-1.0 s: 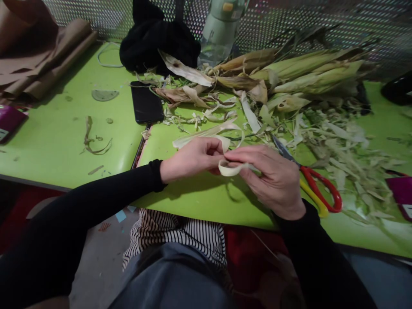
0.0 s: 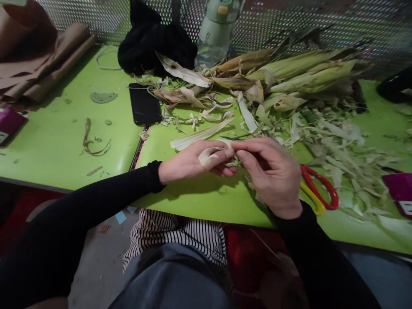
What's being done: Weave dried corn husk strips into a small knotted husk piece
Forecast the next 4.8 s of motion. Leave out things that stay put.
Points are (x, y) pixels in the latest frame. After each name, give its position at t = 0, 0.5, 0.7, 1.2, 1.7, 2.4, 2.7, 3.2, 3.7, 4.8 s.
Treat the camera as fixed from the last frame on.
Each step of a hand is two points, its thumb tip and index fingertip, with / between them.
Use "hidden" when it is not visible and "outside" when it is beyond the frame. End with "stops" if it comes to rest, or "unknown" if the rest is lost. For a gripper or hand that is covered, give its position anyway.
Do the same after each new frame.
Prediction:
knotted pale corn husk strips: (230, 157) (228, 164) (234, 163) (233, 172) (231, 175) (226, 165) (223, 163) (226, 171) (223, 161) (223, 138)
left hand: (240, 152)/(235, 161) (232, 175)/(223, 180) (231, 174)/(222, 180) (232, 173)/(224, 180) (237, 169)/(227, 177) (231, 159)/(230, 170) (225, 157)/(228, 167) (227, 165)/(225, 173) (227, 153)/(226, 161) (219, 129)/(224, 137)
right hand: (235, 152)/(229, 148) (223, 159)/(223, 149) (236, 150)/(234, 154) (278, 128)/(256, 131) (250, 154)/(237, 155) (230, 169)/(226, 169) (223, 171)/(220, 169) (226, 178)/(228, 182) (224, 162)/(227, 164) (213, 152)/(220, 157)

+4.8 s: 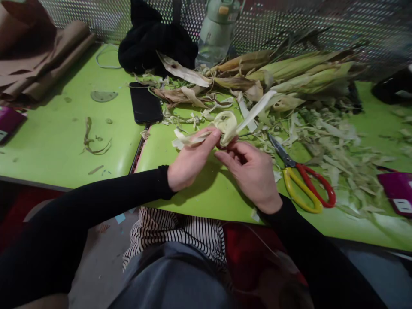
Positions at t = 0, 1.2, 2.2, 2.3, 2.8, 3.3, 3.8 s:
knotted pale corn husk strips: (224, 137) (229, 145) (237, 169) (237, 168) (231, 160) (239, 162) (242, 165)
left hand: (220, 128)/(225, 136) (235, 132)/(238, 147) (253, 164)/(244, 177) (255, 159)/(247, 173) (232, 137)/(235, 157) (237, 140)/(242, 158) (245, 152)/(244, 168)
right hand: (215, 151)/(221, 156) (246, 142)/(237, 156) (252, 137)/(250, 144) (252, 136)/(248, 148) (237, 150)/(236, 152) (251, 144)/(252, 152) (265, 133)/(266, 145)

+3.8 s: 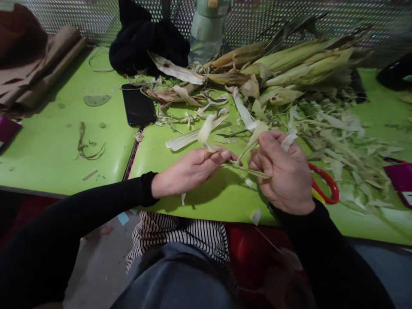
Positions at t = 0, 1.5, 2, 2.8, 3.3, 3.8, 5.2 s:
knotted pale corn husk strips: (236, 163) (225, 150) (227, 157) (232, 164) (230, 166) (226, 154) (230, 163)
left hand: (237, 150)/(238, 166) (241, 159)/(224, 152) (238, 167)/(225, 162) (236, 168)/(226, 177) (235, 174)/(234, 174) (226, 153)/(218, 149) (228, 164)/(228, 160)
right hand: (257, 129)/(260, 141) (228, 162)/(235, 164) (237, 149)/(241, 160) (233, 153)/(235, 156) (240, 140)/(242, 153) (224, 159)/(229, 163) unknown

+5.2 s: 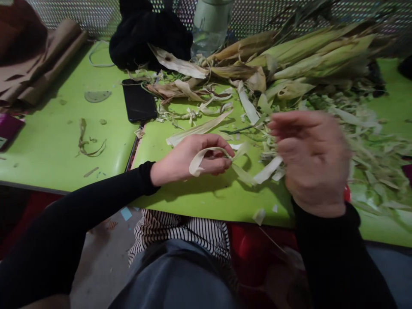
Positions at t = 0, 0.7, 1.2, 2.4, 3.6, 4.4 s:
knotted pale corn husk strips: (232, 160) (238, 165) (237, 164) (230, 151) (237, 168) (232, 162)
left hand: (231, 162)/(231, 158) (239, 172)/(237, 167) (245, 179)/(237, 172) (227, 144)/(223, 149) (242, 173)/(238, 179) (241, 163)/(231, 164)

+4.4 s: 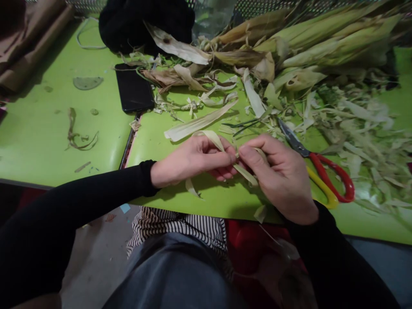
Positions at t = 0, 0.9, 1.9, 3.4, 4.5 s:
knotted pale corn husk strips: (236, 157) (232, 147) (231, 143) (236, 144) (231, 143)
left hand: (247, 159)/(236, 160) (234, 142)/(230, 148) (232, 143)/(230, 139) (221, 164)/(257, 130) (221, 162)/(257, 131)
right hand: (237, 146)/(238, 159) (229, 153)/(233, 156) (254, 141)/(251, 154) (227, 149)/(237, 134) (226, 157)/(220, 148)

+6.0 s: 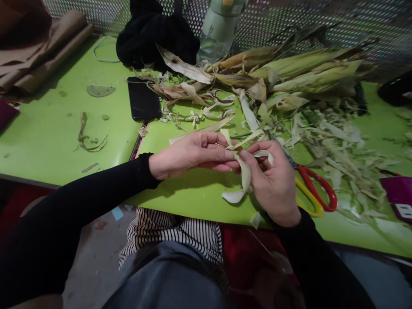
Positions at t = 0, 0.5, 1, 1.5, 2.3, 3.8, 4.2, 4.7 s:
knotted pale corn husk strips: (235, 153) (221, 145) (232, 149) (229, 163) (229, 155) (225, 166) (228, 168) (234, 169)
left hand: (233, 154)/(231, 152) (219, 149)/(218, 146) (235, 160)/(224, 164) (226, 175)/(223, 176) (245, 169)/(229, 176) (231, 164)/(227, 175) (227, 170)/(231, 172) (234, 172)/(239, 176)
right hand: (238, 151)/(244, 153) (231, 159)/(230, 157) (233, 156)/(243, 142) (227, 165)/(237, 154) (245, 157)/(248, 148) (229, 167)/(224, 167) (233, 165)/(236, 174) (234, 167)/(232, 169)

